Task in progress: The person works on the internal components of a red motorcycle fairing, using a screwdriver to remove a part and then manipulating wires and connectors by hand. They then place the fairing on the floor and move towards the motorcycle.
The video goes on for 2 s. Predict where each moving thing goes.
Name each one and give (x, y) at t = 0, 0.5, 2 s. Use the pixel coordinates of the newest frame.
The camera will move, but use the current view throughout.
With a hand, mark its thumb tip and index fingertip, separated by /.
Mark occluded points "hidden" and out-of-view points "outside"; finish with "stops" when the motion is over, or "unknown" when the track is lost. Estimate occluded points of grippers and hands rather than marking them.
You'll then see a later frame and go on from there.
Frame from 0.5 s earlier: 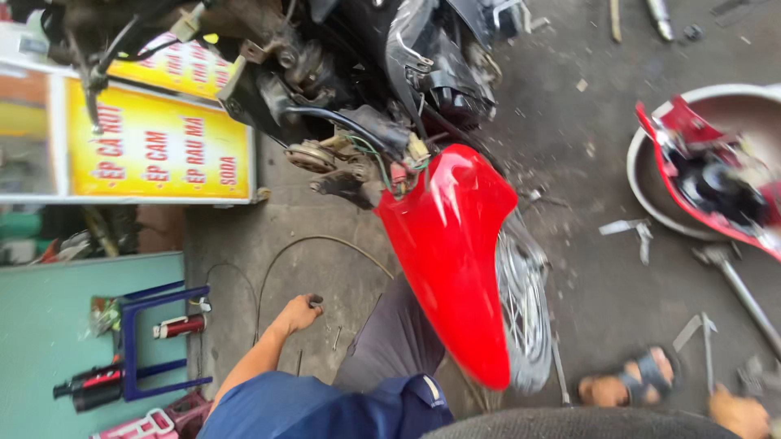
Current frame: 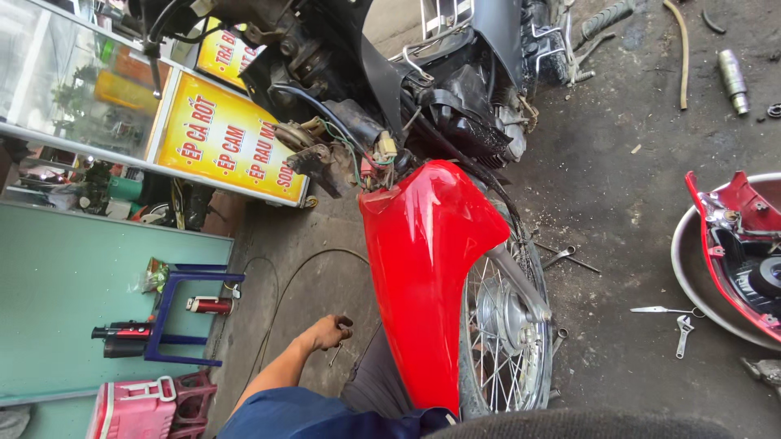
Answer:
small dark metal socket: (344, 322) (316, 340) hidden
left hand: (350, 334)/(350, 327) (322, 347)/(326, 338) (243, 64)/(247, 28)

